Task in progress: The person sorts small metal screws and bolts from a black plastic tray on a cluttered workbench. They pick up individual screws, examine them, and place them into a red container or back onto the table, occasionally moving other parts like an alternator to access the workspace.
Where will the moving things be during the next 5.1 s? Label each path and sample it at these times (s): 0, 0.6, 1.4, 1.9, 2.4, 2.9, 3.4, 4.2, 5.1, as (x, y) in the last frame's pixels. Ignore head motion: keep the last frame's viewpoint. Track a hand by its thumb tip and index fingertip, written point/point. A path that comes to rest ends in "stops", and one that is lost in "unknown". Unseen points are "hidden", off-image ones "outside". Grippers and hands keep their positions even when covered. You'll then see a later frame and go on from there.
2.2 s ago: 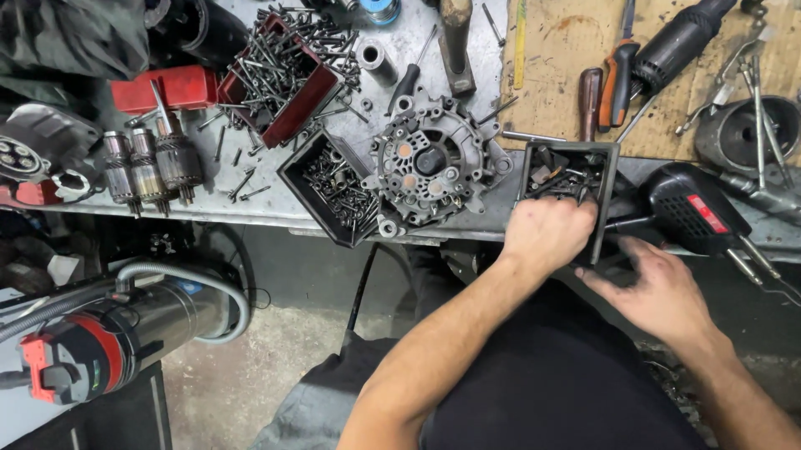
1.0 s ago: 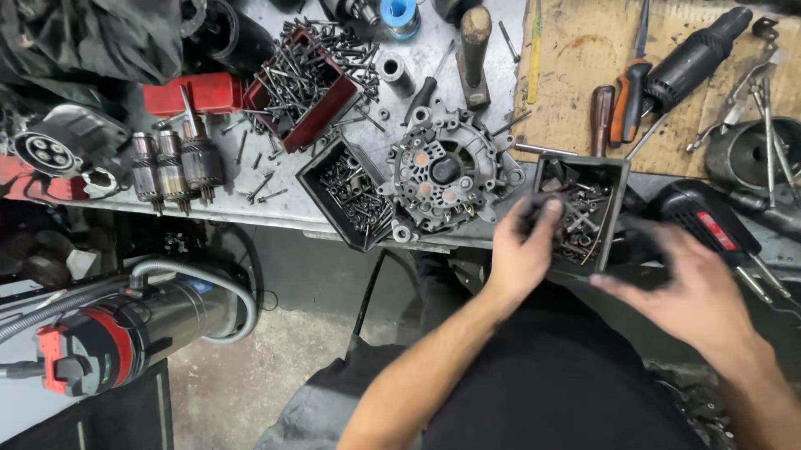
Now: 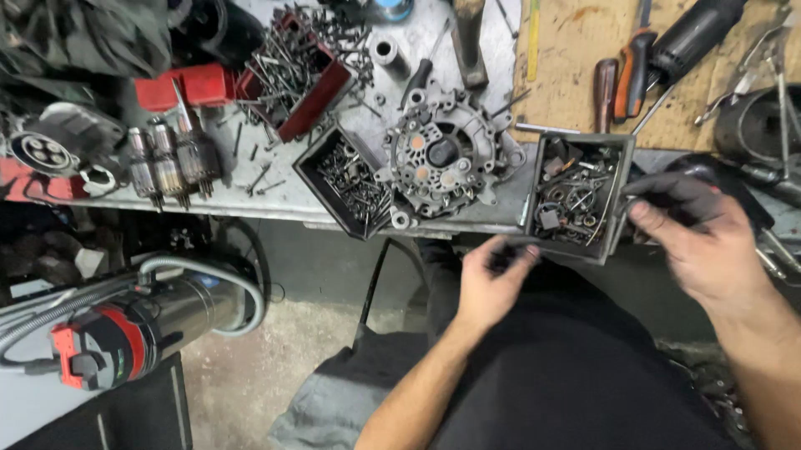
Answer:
black plastic tray of mixed small parts: (578, 195) (578, 195) (581, 192) (584, 187) (586, 183) (588, 181) (588, 183) (590, 182) (563, 206)
left hand: (535, 256)/(535, 251) (526, 266)/(519, 262) (540, 253)/(526, 234) (540, 247)/(526, 230) (541, 245)/(525, 225) (543, 244)/(528, 224) (543, 244)/(528, 225) (544, 245)/(528, 224) (518, 257)/(513, 246)
right hand: (635, 214)/(631, 192) (617, 210)/(614, 189) (641, 206)/(626, 194) (654, 171)/(654, 157) (614, 194)/(613, 177) (582, 214)/(581, 197) (600, 205)/(598, 191) (626, 197)/(606, 185) (589, 238)/(577, 229)

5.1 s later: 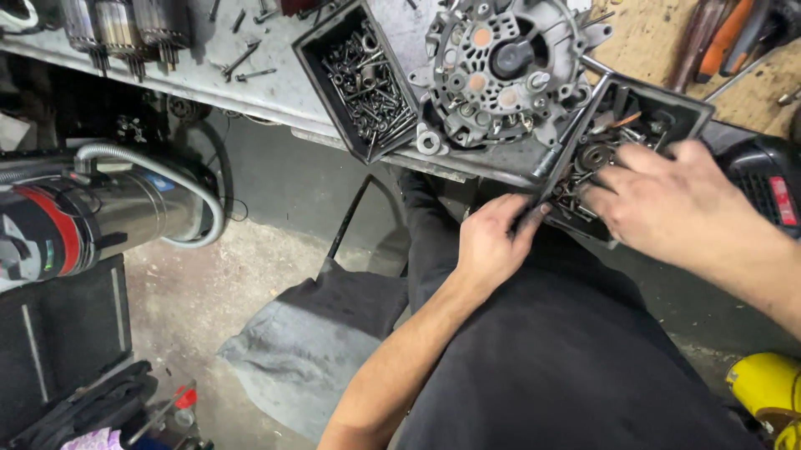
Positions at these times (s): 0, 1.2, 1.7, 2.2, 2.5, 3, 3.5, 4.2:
right hand: (620, 205)/(610, 193) (623, 188)/(634, 171) (645, 205)/(637, 185) (631, 203)/(625, 182) (638, 194)/(650, 194) (644, 188)/(646, 185) (627, 189)/(628, 172) (645, 202)/(637, 191)

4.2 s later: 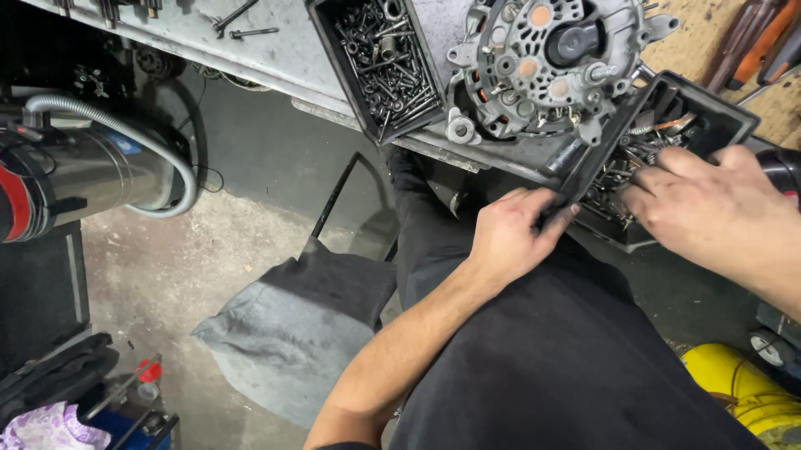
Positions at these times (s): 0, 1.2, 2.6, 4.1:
black plastic tray of mixed small parts: (655, 159) (653, 151) (662, 155) (670, 153)
right hand: (657, 206)/(649, 195) (645, 217)/(643, 200) (653, 197)/(664, 190) (639, 188)/(646, 198)

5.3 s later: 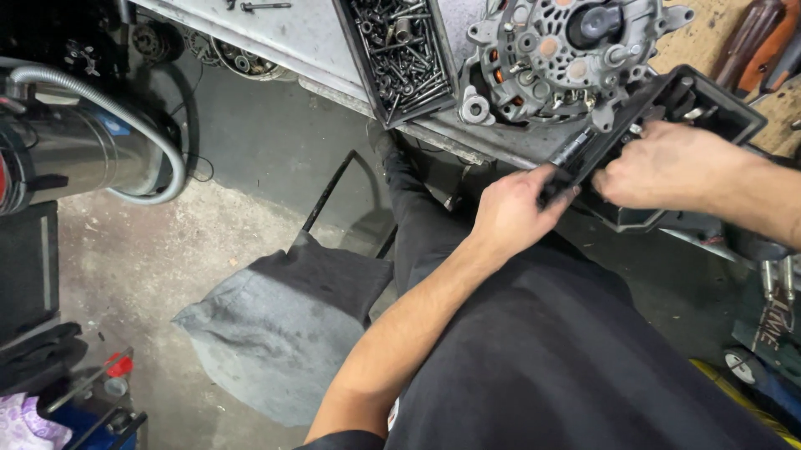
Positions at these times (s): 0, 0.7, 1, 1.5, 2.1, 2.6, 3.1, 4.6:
black plastic tray of mixed small parts: (666, 144) (680, 125) stops
small metal nut: hidden (647, 212) (640, 205) hidden hidden hidden hidden (390, 174)
thin steel bolt: hidden hidden hidden hidden hidden hidden (296, 10) (367, 163)
left hand: (566, 196)/(552, 183) (634, 236)/(635, 204) (635, 218)/(637, 197) (609, 220)/(614, 209) (452, 204)/(453, 222) (346, 159)/(354, 154) (292, 51)/(296, 36) (341, 160)/(352, 152)
right hand: (624, 171)/(632, 179) (656, 224)/(654, 229) (650, 210)/(632, 214) (659, 184)/(659, 176) (495, 249)/(496, 219) (425, 222)/(423, 218) (432, 202)/(434, 187) (382, 197)/(393, 181)

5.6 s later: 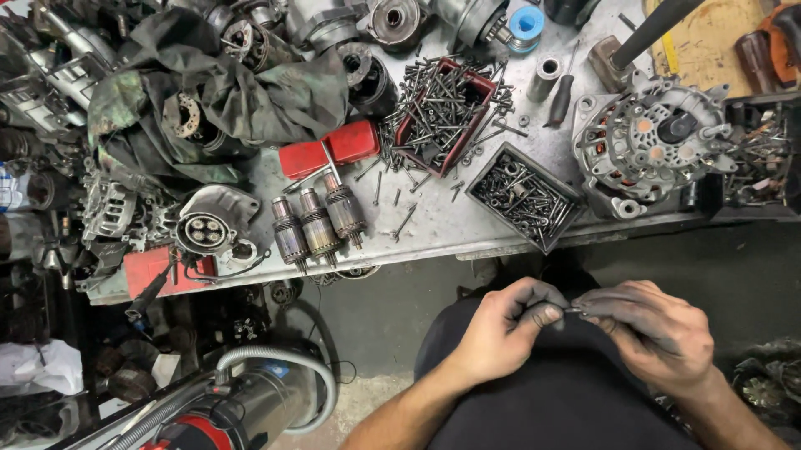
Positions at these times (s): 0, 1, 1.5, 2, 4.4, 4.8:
left hand: (552, 312)/(560, 307) (538, 320)/(556, 297) (540, 321)/(564, 294) (544, 317)/(560, 300) (412, 188)/(398, 184) (493, 227)/(496, 205)
right hand: (595, 321)/(588, 308) (594, 316)/(594, 300) (587, 311)/(586, 298) (582, 308)/(575, 317) unknown

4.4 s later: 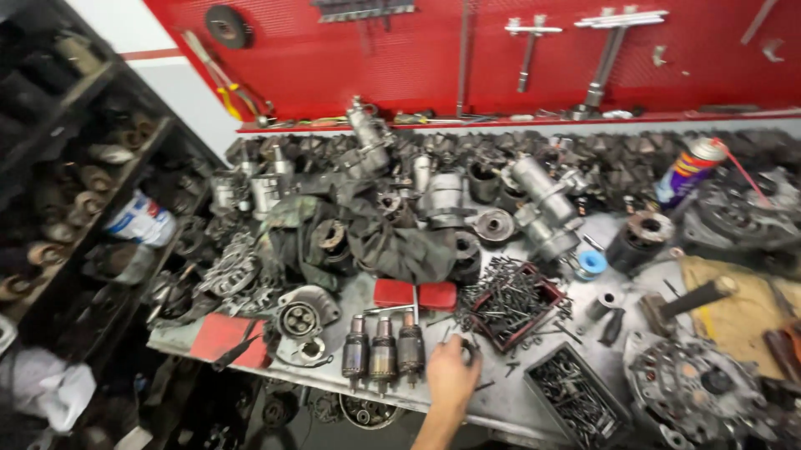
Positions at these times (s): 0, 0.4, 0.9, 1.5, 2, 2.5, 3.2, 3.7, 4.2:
small metal nut: hidden hidden hidden (626, 430) outside outside outside outside outside
thin dark bolt: hidden hidden (609, 407) (620, 428) outside outside outside outside outside
left hand: (475, 355)/(464, 347) (553, 411)/(558, 393) (594, 418)/(604, 415) (610, 435)/(613, 437) outside outside outside outside outside

